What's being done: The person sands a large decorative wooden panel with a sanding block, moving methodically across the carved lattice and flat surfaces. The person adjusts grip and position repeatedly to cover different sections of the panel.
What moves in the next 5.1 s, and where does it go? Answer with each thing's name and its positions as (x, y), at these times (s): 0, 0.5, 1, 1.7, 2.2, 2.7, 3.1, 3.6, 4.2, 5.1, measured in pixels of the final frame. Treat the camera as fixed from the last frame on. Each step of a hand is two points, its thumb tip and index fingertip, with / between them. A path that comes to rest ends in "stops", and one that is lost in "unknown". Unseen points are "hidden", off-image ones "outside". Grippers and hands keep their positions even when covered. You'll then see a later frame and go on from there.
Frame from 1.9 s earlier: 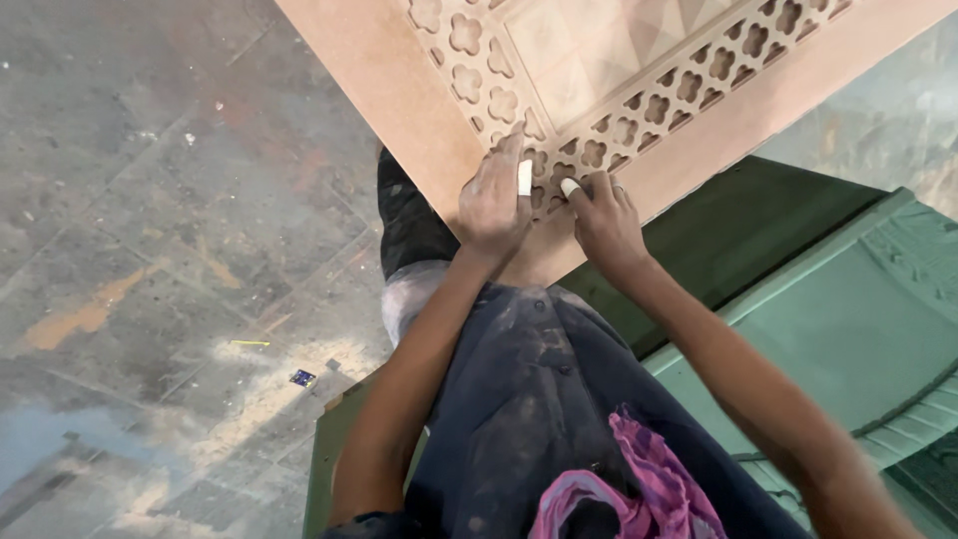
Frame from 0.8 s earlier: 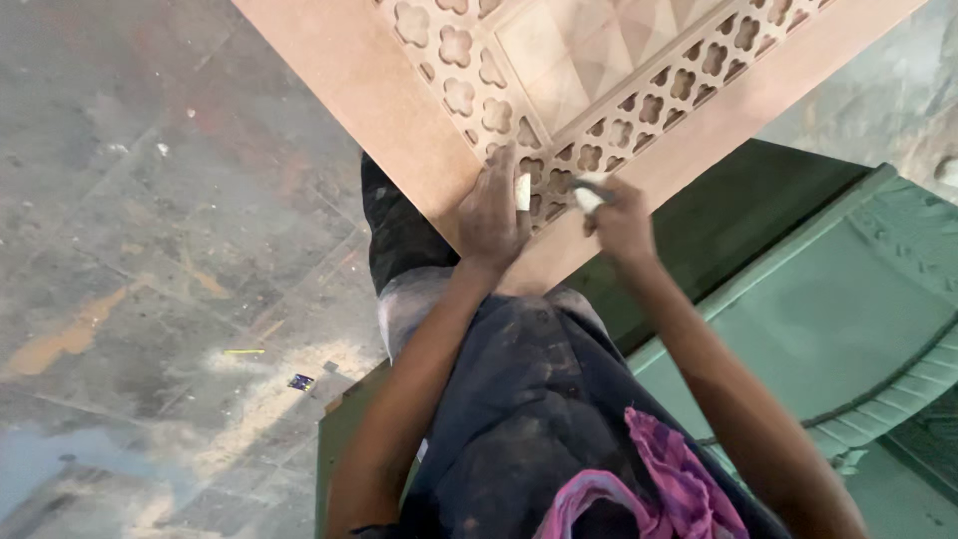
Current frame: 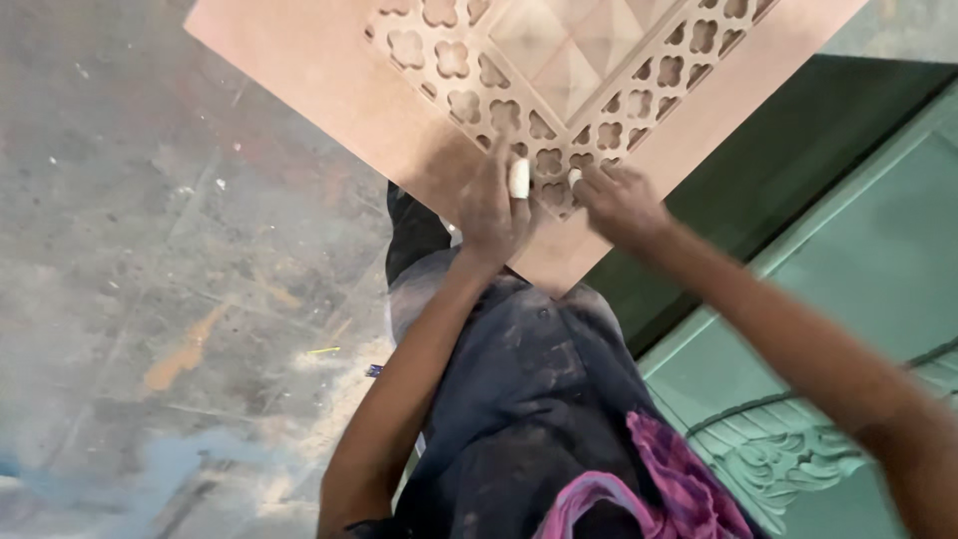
small folded gray sandpaper piece: (581, 178) (572, 184) (615, 167) (565, 166) (577, 169) (586, 161) (601, 157) (606, 151) (637, 133) (576, 157)
left hand: (522, 175)/(505, 130) (539, 171)/(547, 123) (535, 155)/(547, 115) (541, 153)/(552, 116) (536, 167)/(554, 128) (549, 196)/(552, 144) (546, 185)/(532, 145) (537, 186)/(523, 161) (546, 182)/(535, 158) (556, 186)/(531, 163)
right hand: (589, 201)/(581, 191) (587, 204)/(575, 182) (612, 180)/(599, 162) (576, 190)/(577, 170) (572, 183)/(575, 172) (616, 182)/(599, 175) (609, 170)/(588, 160) (611, 170)/(590, 160) (638, 151)/(615, 129) (598, 144)/(578, 152)

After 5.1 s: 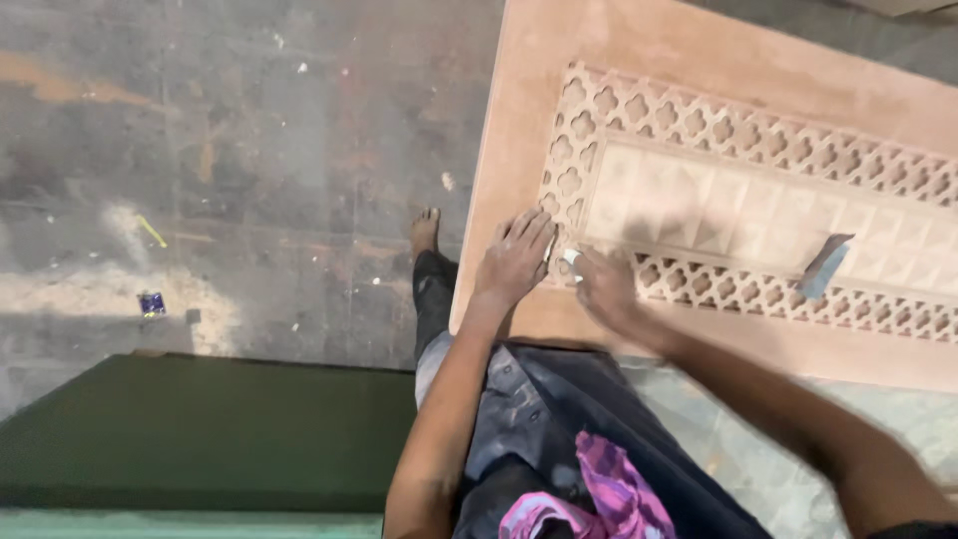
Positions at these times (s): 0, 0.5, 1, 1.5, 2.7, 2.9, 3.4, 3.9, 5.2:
small folded gray sandpaper piece: (569, 264) (575, 273) (581, 278) (570, 277) (612, 272) (606, 269) (603, 279) (616, 276) (601, 273)
left hand: (545, 261)/(554, 225) (551, 276)/(556, 234) (550, 273)/(557, 235) (547, 265)/(554, 232) (561, 298)/(575, 266) (562, 296)/(574, 265) (558, 301)/(571, 265) (558, 305)/(569, 269) (561, 294)/(569, 264)
right hand: (587, 270)/(573, 261) (582, 295)/(579, 278) (586, 300)/(575, 283) (583, 289)/(581, 282) (613, 284)/(610, 278) (609, 282)/(602, 267) (608, 293)/(594, 270) (613, 288)/(604, 281) (616, 290)/(610, 284)

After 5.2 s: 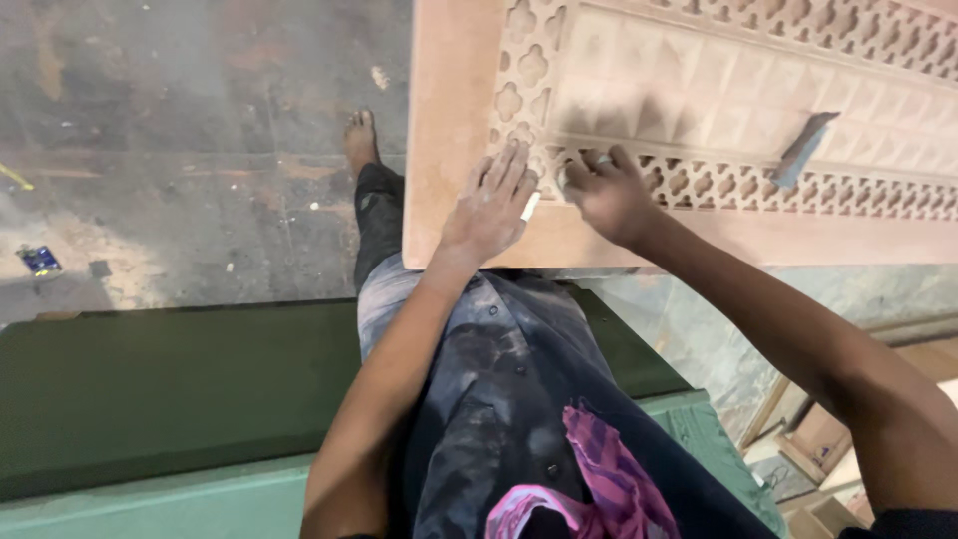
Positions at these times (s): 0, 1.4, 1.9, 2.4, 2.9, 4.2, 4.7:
small folded gray sandpaper piece: (566, 177) (566, 176) (576, 222) (579, 172) (578, 185) (593, 178) (559, 170)
left hand: (521, 206)/(529, 169) (518, 209)/(528, 170) (564, 206)/(580, 196) (571, 180)/(574, 168) (564, 196)/(575, 175) (576, 192)/(585, 168) (548, 181)/(549, 173)
right hand: (583, 196)/(576, 189) (585, 191)/(552, 188) (585, 217)/(580, 184) (666, 200)/(690, 167) (617, 193)/(649, 159) (619, 192)/(648, 164) (622, 190)/(654, 168)

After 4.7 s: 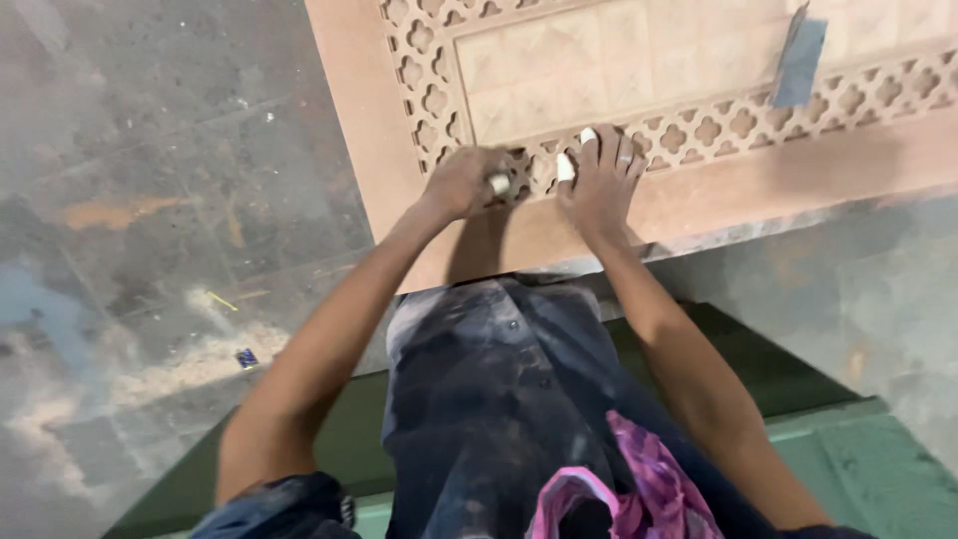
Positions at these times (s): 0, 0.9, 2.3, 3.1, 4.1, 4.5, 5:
small folded gray sandpaper piece: (504, 175) (499, 158) (465, 206) (508, 195) (497, 159) (508, 190) (498, 163)
left hand: (495, 188)/(499, 181) (494, 162)/(498, 147) (458, 198)/(486, 198) (495, 134)/(503, 140) (513, 131)/(535, 117) stops
right hand: (567, 173)/(587, 142) (577, 169)/(587, 149) (480, 216)/(484, 195) (496, 191)/(512, 186) (484, 176)/(495, 162) (508, 195)/(517, 187) (497, 172)/(501, 172)

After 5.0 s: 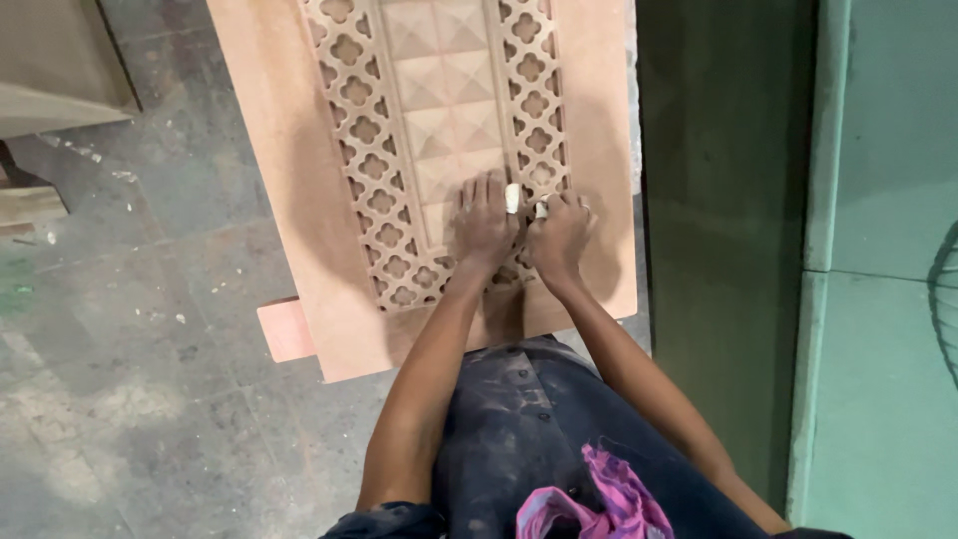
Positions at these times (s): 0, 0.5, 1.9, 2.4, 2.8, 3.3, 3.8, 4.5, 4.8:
small folded gray sandpaper piece: (536, 211) (563, 199) (541, 224) (548, 218) (539, 222) (539, 219) (567, 201) (607, 167) (557, 196)
right hand: (545, 212)/(545, 208) (569, 205)/(563, 199) (549, 227)/(546, 205) (549, 232)/(540, 226) (545, 240)/(538, 221) (550, 231)/(546, 218) (570, 215)/(565, 199) (606, 177)/(590, 169) (559, 207)/(555, 188)

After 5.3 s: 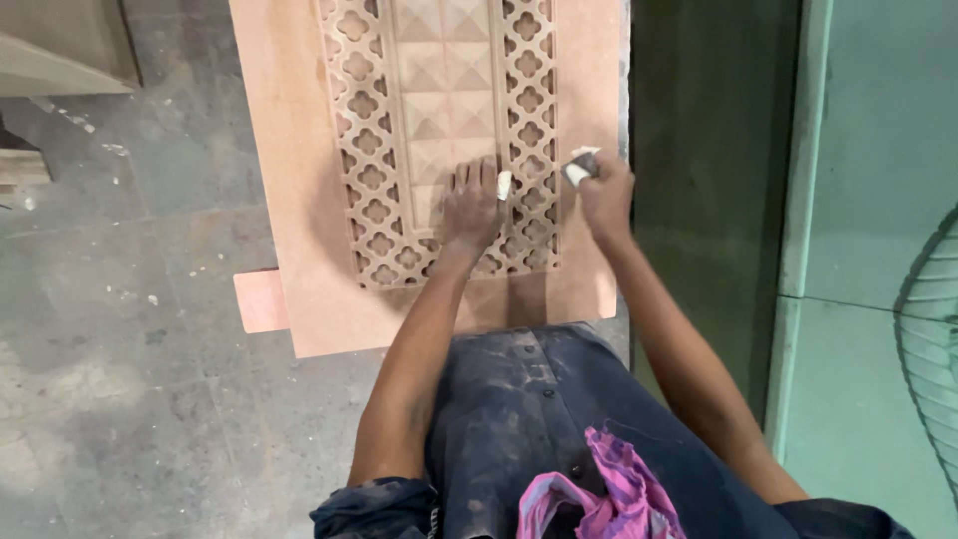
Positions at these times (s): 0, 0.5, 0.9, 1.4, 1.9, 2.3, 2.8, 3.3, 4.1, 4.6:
small folded gray sandpaper piece: (584, 163) (549, 184) (575, 179) (550, 180) (552, 181) (559, 179) (562, 180) (551, 245) (580, 257) (587, 219)
left hand: (509, 185)/(493, 162) (516, 188)/(493, 160) (509, 186)/(493, 160) (518, 191)/(494, 160) (522, 192)/(493, 163) (511, 185)/(495, 163) (503, 181)/(495, 167) (533, 241)/(541, 228) (560, 243)/(558, 229) (563, 216)/(562, 205)
right hand: (577, 172)/(574, 159) (540, 188)/(547, 176) (567, 187)/(565, 173) (549, 188)/(553, 162) (549, 191)/(554, 181) (551, 190)/(545, 170) (563, 189)/(562, 163) (574, 258)/(562, 235) (596, 288)/(582, 263) (612, 224)/(587, 218)

